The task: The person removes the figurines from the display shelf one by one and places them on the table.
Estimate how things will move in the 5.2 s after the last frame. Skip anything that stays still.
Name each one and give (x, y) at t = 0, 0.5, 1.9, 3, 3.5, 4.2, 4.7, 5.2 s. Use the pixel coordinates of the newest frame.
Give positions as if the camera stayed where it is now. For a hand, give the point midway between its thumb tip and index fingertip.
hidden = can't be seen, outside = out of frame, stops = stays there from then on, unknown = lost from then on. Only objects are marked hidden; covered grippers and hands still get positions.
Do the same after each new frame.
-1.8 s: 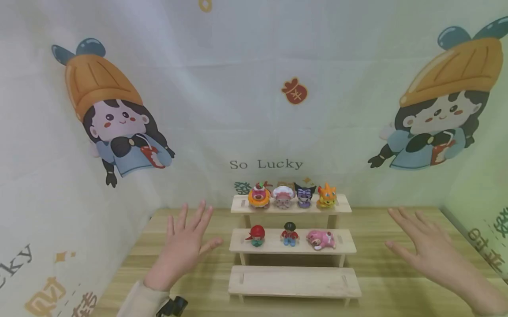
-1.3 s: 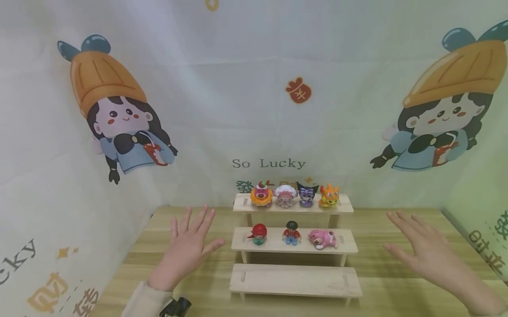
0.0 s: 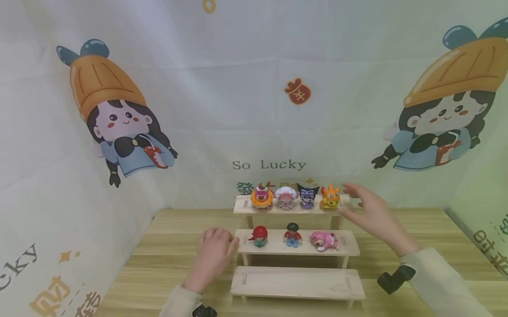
orange dragon figurine: (330, 197) (330, 197) (336, 209) (342, 264) (349, 303) outside stops
right hand: (329, 193) (320, 191) (326, 205) (328, 257) (335, 293) (336, 309) stops

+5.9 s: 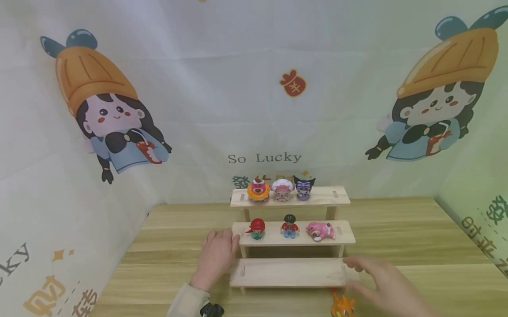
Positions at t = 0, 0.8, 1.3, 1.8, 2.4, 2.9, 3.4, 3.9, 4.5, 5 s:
black and purple Kuromi figurine: (303, 188) (303, 188) (303, 188) (303, 188) (303, 188) (303, 187) (303, 188) (306, 191) (310, 217) (314, 248)
right hand: (330, 263) (326, 232) (313, 208) (309, 189) (301, 176) (300, 178) (300, 178) (303, 182) (308, 208) (310, 237)

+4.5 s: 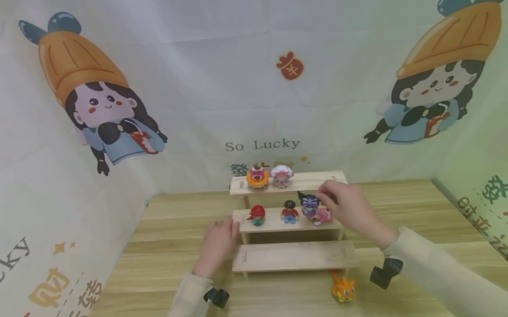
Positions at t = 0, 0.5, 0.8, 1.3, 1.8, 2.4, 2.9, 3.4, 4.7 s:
black and purple Kuromi figurine: (310, 204) (314, 234) (318, 253) (320, 280) (319, 289) stops
right hand: (307, 195) (310, 223) (313, 240) (315, 265) (312, 274) (314, 274) (313, 262) (304, 231) (279, 171)

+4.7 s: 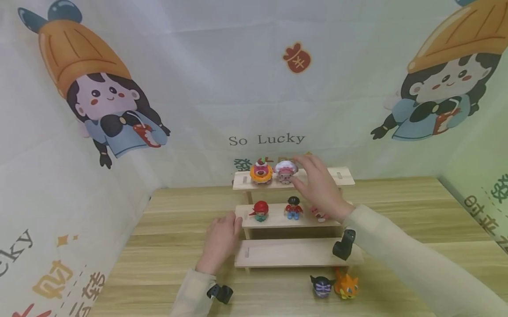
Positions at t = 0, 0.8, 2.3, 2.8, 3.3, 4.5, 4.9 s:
pink figurine with white bonnet: (286, 172) (286, 172) (301, 226) (299, 262) (296, 282) (295, 287) (295, 287)
right hand: (283, 167) (274, 166) (290, 219) (289, 254) (284, 271) (282, 271) (280, 246)

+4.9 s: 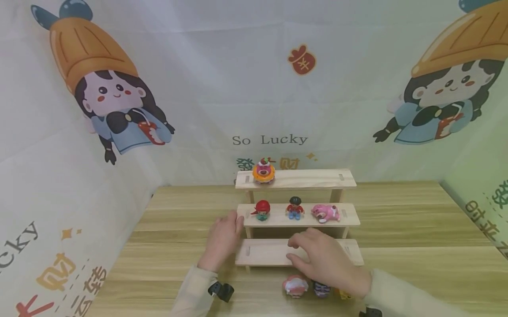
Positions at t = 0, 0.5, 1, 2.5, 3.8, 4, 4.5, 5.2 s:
pink bear figurine in orange tart: (264, 173) (264, 173) (264, 173) (263, 175) (256, 247) (256, 261) (263, 282) (263, 287)
right hand: (281, 245) (276, 217) (270, 188) (255, 168) (248, 234) (249, 247) (256, 268) (255, 272)

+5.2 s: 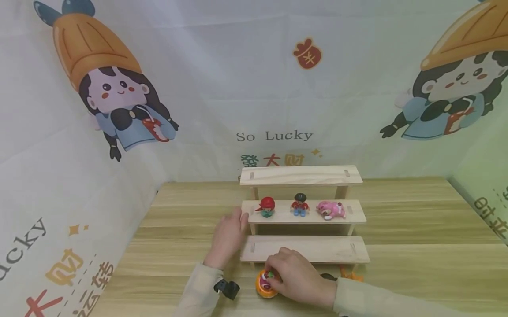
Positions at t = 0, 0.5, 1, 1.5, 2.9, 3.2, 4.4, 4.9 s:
lying pink bear figurine: (330, 210) (330, 210) (330, 210) (330, 210) (330, 209) (330, 210) (342, 268) (347, 306)
right hand: (260, 269) (258, 268) (267, 259) (293, 246) (326, 200) (326, 201) (340, 256) (341, 291)

